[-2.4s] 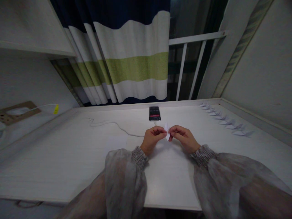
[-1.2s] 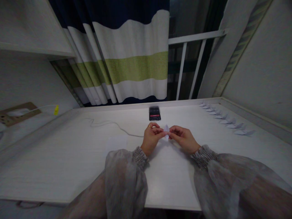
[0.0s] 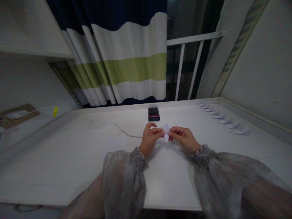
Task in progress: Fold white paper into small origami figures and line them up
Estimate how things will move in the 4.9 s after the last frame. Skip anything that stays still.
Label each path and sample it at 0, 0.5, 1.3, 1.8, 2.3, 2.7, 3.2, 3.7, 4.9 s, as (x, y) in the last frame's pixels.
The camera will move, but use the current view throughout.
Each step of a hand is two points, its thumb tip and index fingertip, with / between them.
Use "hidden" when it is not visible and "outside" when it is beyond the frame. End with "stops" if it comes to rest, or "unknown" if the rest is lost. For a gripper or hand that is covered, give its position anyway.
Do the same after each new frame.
left hand: (166, 132)/(155, 126) (165, 133)/(155, 127) (166, 132)/(166, 133) (166, 132)/(163, 128) (166, 133)/(162, 128) (166, 134)/(161, 128) (167, 135)/(162, 129) (167, 135)/(163, 130) (164, 134)/(164, 133)
right hand: (167, 133)/(169, 135) (167, 134)/(168, 135) (165, 135)/(168, 136) (168, 134)/(167, 134) (167, 133)/(169, 129) (167, 134)/(168, 129) (167, 134)/(169, 131) (167, 133)/(169, 131) (168, 136)/(169, 136)

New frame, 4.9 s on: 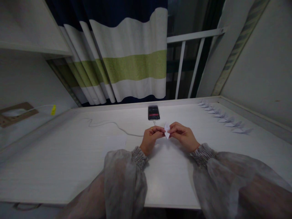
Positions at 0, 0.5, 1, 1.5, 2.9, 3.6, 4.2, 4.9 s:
left hand: (164, 132)/(165, 131) (167, 132)/(162, 129) (167, 133)/(162, 129) (166, 131)/(161, 125) (167, 132)/(158, 124) (167, 131)/(165, 128) (169, 133)/(166, 135) (170, 134)/(168, 135)
right hand: (169, 134)/(169, 134) (169, 131)/(171, 127) (167, 132)/(169, 131) (167, 131)/(169, 132) (167, 133)/(170, 136) (166, 134)/(167, 135) stops

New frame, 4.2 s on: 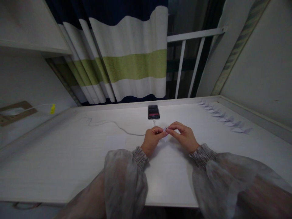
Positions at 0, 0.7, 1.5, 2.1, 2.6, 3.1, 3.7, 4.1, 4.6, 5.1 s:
white origami paper crane: (166, 133) (167, 136) (167, 137) (165, 138) (168, 134) (166, 130) (164, 135) (165, 137) (166, 138) (168, 140)
left hand: (169, 132)/(166, 134) (169, 134)/(168, 135) (170, 135)/(169, 138) (169, 135)/(167, 138) (173, 138)/(171, 138) (169, 134)/(161, 128) (168, 131)/(165, 131) (169, 133)/(167, 133) (169, 134)/(168, 134) (171, 136)/(169, 136)
right hand: (167, 130)/(167, 132) (166, 132)/(166, 133) (168, 130)/(170, 134) (174, 123)/(171, 127) (167, 130)/(170, 133) (166, 131)/(169, 134) (167, 133)/(167, 134) (169, 130)/(168, 132) (170, 132)/(169, 132) (171, 133)/(170, 134)

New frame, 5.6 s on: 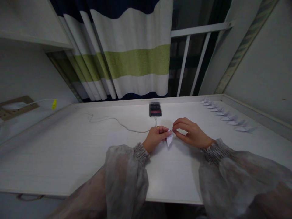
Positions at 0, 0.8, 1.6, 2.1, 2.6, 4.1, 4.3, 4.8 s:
left hand: (174, 133)/(170, 133) (174, 132)/(171, 133) (171, 131)/(170, 132) (173, 130)/(171, 132) (171, 129)/(171, 129) (169, 128)/(170, 127) stops

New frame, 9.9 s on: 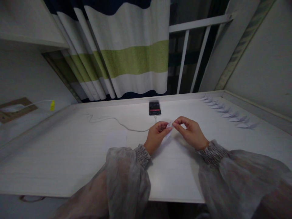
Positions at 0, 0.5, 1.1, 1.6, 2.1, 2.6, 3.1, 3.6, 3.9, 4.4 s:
left hand: (172, 129)/(169, 126) (169, 127)/(167, 124) (171, 126)/(170, 129) (171, 129)/(169, 133) stops
right hand: (173, 123)/(174, 127) (172, 126)/(174, 129) (174, 127)/(175, 131) (175, 121)/(172, 129) (170, 130)/(174, 136) (170, 129)/(171, 137) (171, 126)/(175, 134) (173, 125)/(177, 134) stops

